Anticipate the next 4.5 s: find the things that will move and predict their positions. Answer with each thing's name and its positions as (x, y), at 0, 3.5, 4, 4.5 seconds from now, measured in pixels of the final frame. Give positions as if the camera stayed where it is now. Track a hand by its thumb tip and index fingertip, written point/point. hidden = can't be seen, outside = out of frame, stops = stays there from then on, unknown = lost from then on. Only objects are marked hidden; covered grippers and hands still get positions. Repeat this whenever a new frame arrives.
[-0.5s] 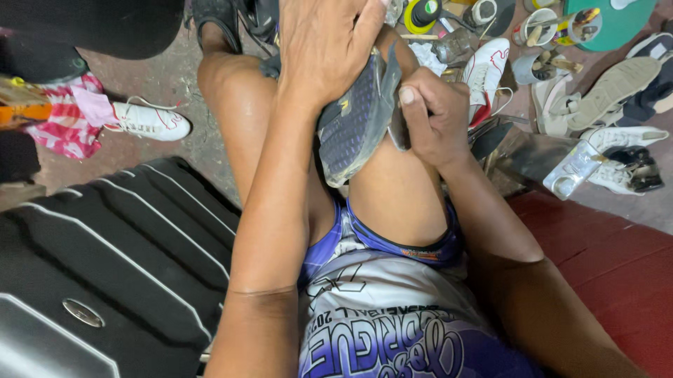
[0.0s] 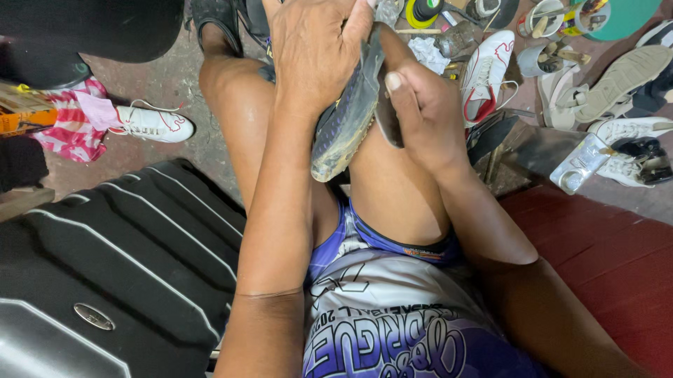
dark sneaker with worn, stripped sole: (345, 105) hidden hidden (357, 122)
broad curved knife: (388, 116) (372, 111) (369, 135) (388, 145)
right hand: (390, 75)/(396, 96) (388, 88)/(400, 95) (380, 119)/(394, 124) (400, 122)/(409, 136)

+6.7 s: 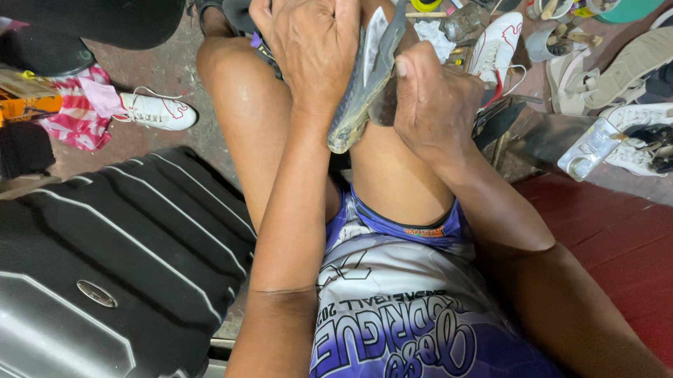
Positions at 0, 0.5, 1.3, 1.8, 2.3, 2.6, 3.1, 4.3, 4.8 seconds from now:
dark sneaker with worn, stripped sole: (355, 79) (353, 77) (367, 80) (378, 83) (378, 70) (373, 70) (368, 74) (378, 73) (368, 76)
broad curved knife: (381, 84) (374, 109) (397, 122) (400, 97) (399, 71) (392, 80) (387, 101) (396, 81) (391, 87)
left hand: outside/(340, 19) outside/(341, 16) outside/(369, 27) (370, 2)/(373, 49) outside/(370, 29) outside/(368, 23) outside/(361, 29) outside/(363, 24) outside/(351, 37)
right hand: (400, 59)/(408, 70) (388, 91)/(400, 100) (407, 95)/(412, 107) (419, 50)/(423, 74) (418, 38)/(421, 52) (411, 52)/(414, 64) (403, 69)/(407, 78) (415, 44)/(410, 64) (411, 73)/(414, 75)

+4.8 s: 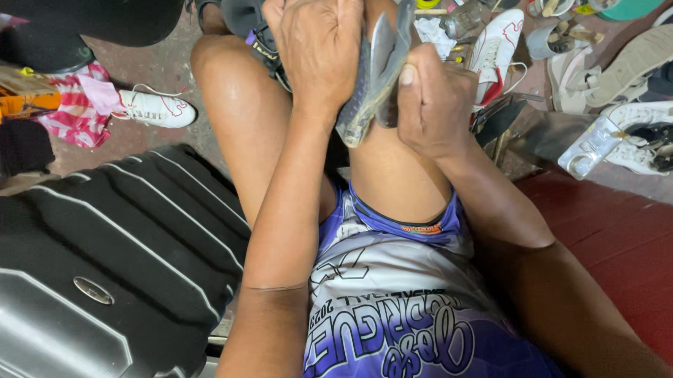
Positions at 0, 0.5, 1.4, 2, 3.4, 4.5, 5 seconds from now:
dark sneaker with worn, stripped sole: (363, 73) (363, 73) (362, 72) (362, 73) hidden (280, 57) (341, 52)
broad curved knife: (385, 84) (380, 105) (381, 89) (379, 110) (343, 177) (423, 89) (441, 21)
right hand: (405, 69)/(408, 72) (397, 87)/(400, 88) (399, 53)/(396, 67) (398, 89)/(402, 91) (375, 154)/(376, 151) (473, 118)/(379, 35) (399, 70)/(388, 22)

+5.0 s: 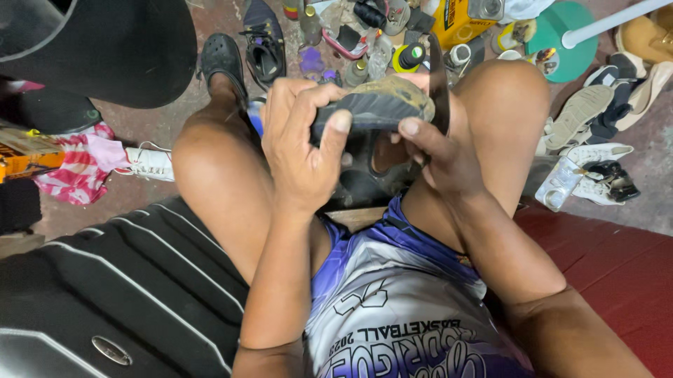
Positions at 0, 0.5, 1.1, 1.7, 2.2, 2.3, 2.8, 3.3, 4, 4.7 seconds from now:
dark sneaker with worn, stripped sole: (357, 113) (353, 162) (366, 172) (359, 174) (358, 172) (358, 166) (347, 159) (359, 186) (363, 171) (339, 204)
broad curved knife: (439, 89) (406, 97) (418, 107) (445, 126) (403, 128) (406, 127) (408, 125) (404, 135) (420, 134) (417, 149)
left hand: (343, 109)/(336, 101) (335, 117)/(348, 109) (349, 136)/(365, 109) (324, 131)/(331, 119) (337, 141)/(316, 99) (345, 158)/(318, 103) (347, 154)/(306, 106) (321, 143)/(330, 108) (352, 156)/(345, 126) (310, 170)/(320, 151)
right hand: (409, 127)/(392, 88) (404, 132)/(370, 112) (410, 129)/(377, 104) (480, 116)/(403, 90) (375, 157)/(369, 111) (380, 153)/(371, 112) (382, 143)/(378, 107) (384, 155)/(372, 118) (401, 145)/(389, 112) (445, 95)/(389, 133)

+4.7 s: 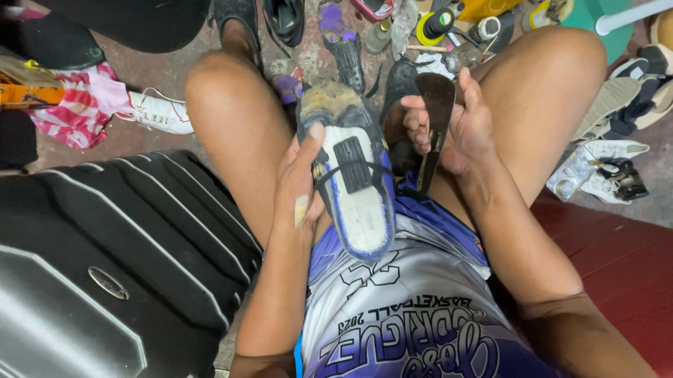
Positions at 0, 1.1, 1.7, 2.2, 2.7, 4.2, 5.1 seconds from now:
dark sneaker with worn, stripped sole: (347, 170) (351, 174) (360, 176) (361, 173) (360, 173) (366, 167) (358, 162)
broad curved knife: (434, 124) (400, 162) (400, 153) (392, 139) (406, 136) (398, 125) (580, 110)
left hand: (321, 130)/(333, 113) (348, 164)/(350, 136) (364, 175)/(367, 153) (367, 174)/(371, 154) (359, 164)/(362, 143) (368, 151)/(359, 128) (350, 158)/(344, 139)
right hand: (473, 67)/(407, 104) (408, 145)/(394, 128) (404, 135)/(401, 124) (410, 145)/(407, 110) (427, 142)/(422, 117) (380, 124)/(392, 125) (578, 66)/(569, 80)

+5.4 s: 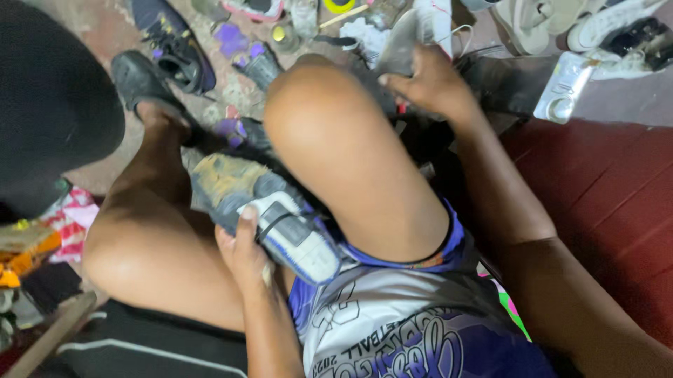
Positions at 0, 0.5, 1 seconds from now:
dark sneaker with worn, stripped sole: (268, 215) (240, 222) (240, 222)
broad curved knife: (397, 55) (359, 109) (352, 97)
left hand: (248, 211)/(240, 199) (206, 207)/(211, 197) (204, 206)/(209, 195)
right hand: (386, 85)/(401, 80) (363, 129)/(369, 106) (362, 100)/(369, 83)

